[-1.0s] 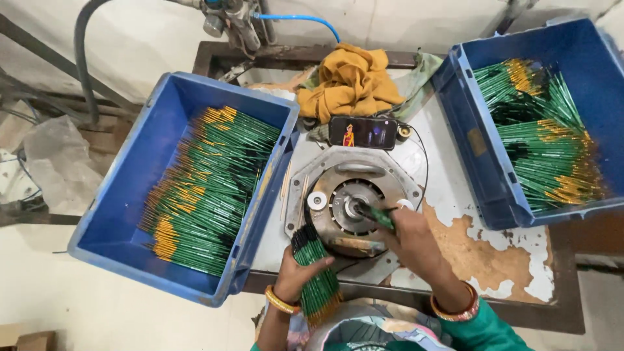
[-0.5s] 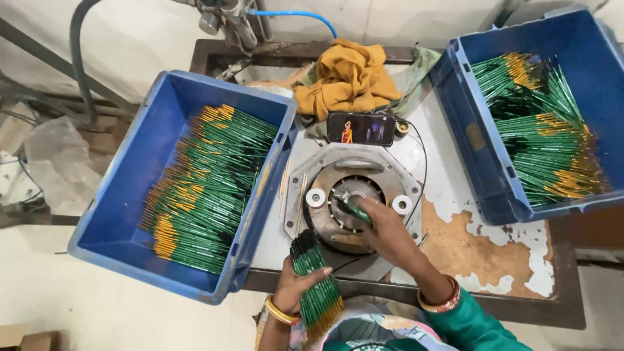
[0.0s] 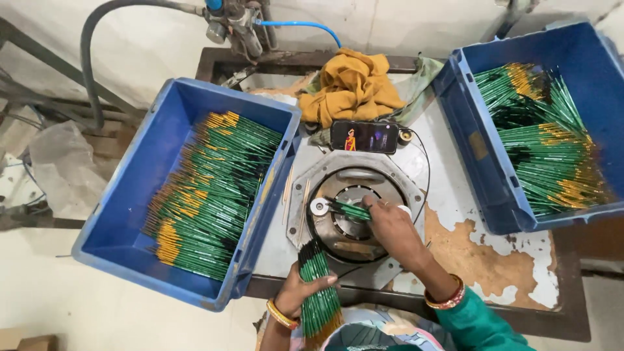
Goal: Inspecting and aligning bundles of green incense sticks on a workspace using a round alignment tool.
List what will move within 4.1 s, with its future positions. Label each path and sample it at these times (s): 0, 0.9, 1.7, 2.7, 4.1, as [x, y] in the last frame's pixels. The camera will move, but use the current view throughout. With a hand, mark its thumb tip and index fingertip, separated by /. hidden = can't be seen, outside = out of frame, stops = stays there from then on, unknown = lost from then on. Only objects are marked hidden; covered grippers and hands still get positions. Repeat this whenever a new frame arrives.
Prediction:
large bundle of green sticks: [318, 291] [312, 285] [315, 290] [318, 280] [313, 271]
small bunch of green sticks: [353, 211] [352, 208] [350, 211] [354, 203] [400, 215]
left hand: [332, 279]/[325, 266] [325, 275]/[318, 263] [322, 270]/[317, 265] [330, 269]/[326, 258] [326, 261]/[322, 249]
right hand: [376, 218]/[366, 201] [371, 218]/[366, 200] [369, 223]/[362, 205] [367, 214]/[363, 203] [379, 234]/[373, 222]

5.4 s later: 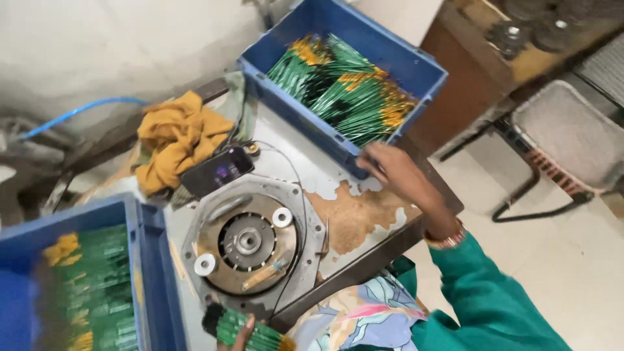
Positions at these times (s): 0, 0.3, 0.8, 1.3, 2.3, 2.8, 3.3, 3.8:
large bundle of green sticks: [248, 331] [263, 328] [247, 344] [248, 342] [264, 335] [242, 333] [255, 341] [247, 331]
single green stick: hidden hidden hidden hidden hidden [273, 225] [262, 231] [262, 289]
left hand: [251, 329]/[252, 321] [263, 310]/[257, 305] [245, 326]/[240, 322] [247, 324]/[243, 318] [271, 322]/[254, 308] [254, 318]/[246, 309] [251, 326]/[249, 318] [262, 320]/[250, 308]
right hand: [364, 169]/[362, 159] [384, 289]/[380, 296] outside/[334, 332] [324, 298]/[321, 290] [268, 310]/[275, 292] [272, 225]/[274, 229] [257, 243]/[259, 239] [270, 286]/[262, 280]

